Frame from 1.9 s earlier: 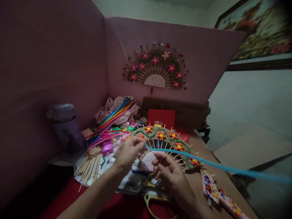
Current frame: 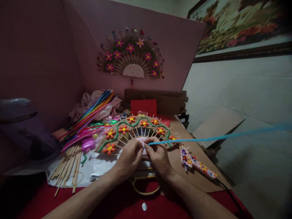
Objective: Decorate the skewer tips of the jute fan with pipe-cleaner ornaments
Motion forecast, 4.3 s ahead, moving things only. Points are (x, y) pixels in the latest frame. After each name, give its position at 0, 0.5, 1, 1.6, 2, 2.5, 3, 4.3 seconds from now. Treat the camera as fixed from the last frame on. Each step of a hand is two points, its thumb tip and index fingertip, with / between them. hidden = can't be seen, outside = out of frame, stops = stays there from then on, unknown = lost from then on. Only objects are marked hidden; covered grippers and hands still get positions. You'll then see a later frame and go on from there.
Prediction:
light blue pipe cleaner: (205, 139) (207, 163) (212, 157) (204, 151) (203, 157) (211, 157) (174, 136) (175, 150)
left hand: (141, 148)/(143, 151) (141, 147)/(145, 148) (142, 148)/(145, 151) (141, 146)/(143, 150) (142, 147)/(144, 149) (142, 149)/(144, 152) (146, 148)/(145, 152) (140, 141)/(139, 145)
right hand: (144, 144)/(145, 144) (146, 143)/(149, 144) (145, 144)/(149, 144) (145, 144)/(149, 143) (145, 143)/(149, 142) (144, 146)/(148, 145) (147, 144)/(151, 142) (147, 152)/(140, 142)

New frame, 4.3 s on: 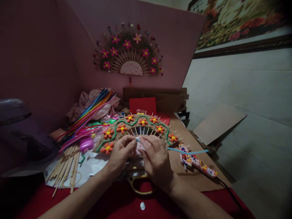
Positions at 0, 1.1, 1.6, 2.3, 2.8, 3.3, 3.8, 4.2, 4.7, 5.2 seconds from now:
light blue pipe cleaner: (173, 150) (169, 155) (175, 154) (172, 155) (179, 145) (175, 155) (173, 151) (176, 156) (173, 146) (171, 158)
left hand: (137, 141)/(137, 144) (139, 144)/(140, 148) (139, 144)/(140, 145) (142, 144)/(139, 150) (141, 147)/(140, 153) (141, 144)/(141, 146) (141, 146)/(140, 151) (141, 145)/(140, 149) (143, 148)/(139, 156) (137, 144)/(136, 149)
right hand: (144, 152)/(137, 142) (143, 152)/(140, 155) (145, 149)/(141, 145) (144, 152)/(140, 149) (147, 147)/(143, 148) (147, 150)/(143, 150) (146, 150)/(142, 149) (146, 150)/(144, 150) (144, 148)/(143, 149) (145, 154)/(141, 157)

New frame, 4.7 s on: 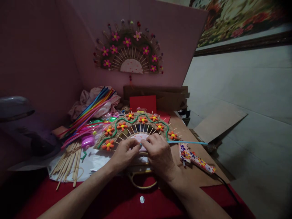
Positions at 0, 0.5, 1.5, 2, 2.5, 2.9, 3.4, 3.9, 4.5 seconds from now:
light blue pipe cleaner: (172, 142) (170, 154) (169, 155) (169, 152) (170, 150) (170, 150) (169, 152) (170, 152) (171, 150)
left hand: (142, 145)/(139, 152) (137, 141)/(136, 146) (138, 144)/(139, 147) (139, 143)/(140, 144) (139, 145)/(141, 145) (138, 142)/(139, 144) (139, 140)/(136, 144) (139, 140)/(137, 143) (139, 143)/(136, 145)
right hand: (144, 144)/(143, 145) (144, 151)/(141, 153) (143, 148)/(140, 154) (142, 148)/(139, 150) (143, 147)/(139, 148) (142, 147)/(139, 148) (142, 149)/(140, 153) (143, 145)/(140, 147) (144, 146)/(140, 146)

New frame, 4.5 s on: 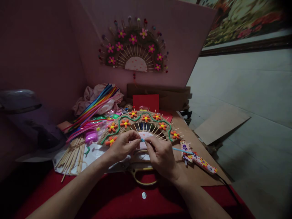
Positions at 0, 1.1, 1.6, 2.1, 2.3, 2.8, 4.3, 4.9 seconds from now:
light blue pipe cleaner: (174, 148) (143, 141) (144, 142) (146, 145) (145, 142) stops
left hand: (143, 140)/(140, 142) (144, 140)/(141, 142) (143, 142)/(141, 145) (146, 144)/(143, 147) (145, 141)/(142, 144) (143, 140)/(145, 141) (138, 145)/(138, 148) (142, 141)/(142, 143)
right hand: (147, 143)/(144, 143) (145, 144)/(143, 150) (146, 145)/(145, 151) (147, 141)/(147, 146) (146, 146)/(143, 147) (146, 142)/(142, 144) (144, 146)/(143, 150) (146, 143)/(143, 145)

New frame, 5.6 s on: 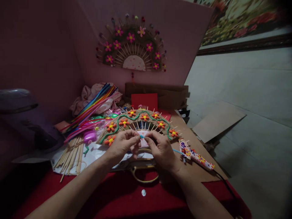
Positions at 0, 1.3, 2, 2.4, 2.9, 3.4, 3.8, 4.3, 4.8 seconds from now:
light blue pipe cleaner: (141, 137) (140, 139) (144, 144) (142, 139) (141, 138) (142, 139) (141, 140) (141, 142) (142, 139)
left hand: (142, 137)/(139, 140) (142, 138)/(139, 145) (145, 146)/(142, 151) (141, 140)/(140, 146) (140, 140)/(144, 138) (140, 140)/(142, 142) (140, 140)/(141, 144) (138, 143)/(139, 147) (142, 139)/(142, 140)
right hand: (147, 138)/(144, 142) (147, 142)/(144, 144) (146, 140)/(147, 144) (144, 143)/(142, 148) (143, 140)/(140, 143) (144, 141)/(141, 143) (144, 143)/(140, 145) (143, 145)/(141, 149) (144, 141)/(141, 144)

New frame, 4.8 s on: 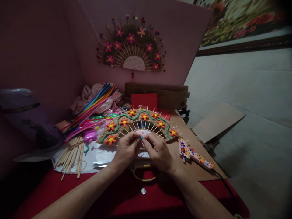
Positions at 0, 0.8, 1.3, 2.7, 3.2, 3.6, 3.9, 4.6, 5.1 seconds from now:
light blue pipe cleaner: (142, 138) (140, 137) (142, 132) (137, 110) (143, 115) (141, 119) (138, 121) (157, 144) (157, 144)
gold-handled scissors: (137, 167) (137, 167) (137, 167) (150, 146) (134, 138) (133, 140) (135, 142) (140, 163) (128, 169)
left hand: (142, 138)/(142, 139) (141, 136)/(139, 137) (134, 130)/(135, 134) (116, 118)/(115, 117) (122, 121)/(120, 121) (125, 123)/(123, 123) (125, 124)/(124, 124) (110, 116)/(108, 114) (123, 123)/(123, 120)
right hand: (144, 140)/(141, 143) (143, 142)/(140, 141) (148, 138)/(144, 132) (145, 159)/(147, 145) (128, 144)/(130, 138) (127, 144)/(130, 143) (128, 145)/(130, 144) (141, 175)/(139, 159) (134, 171)/(127, 165)

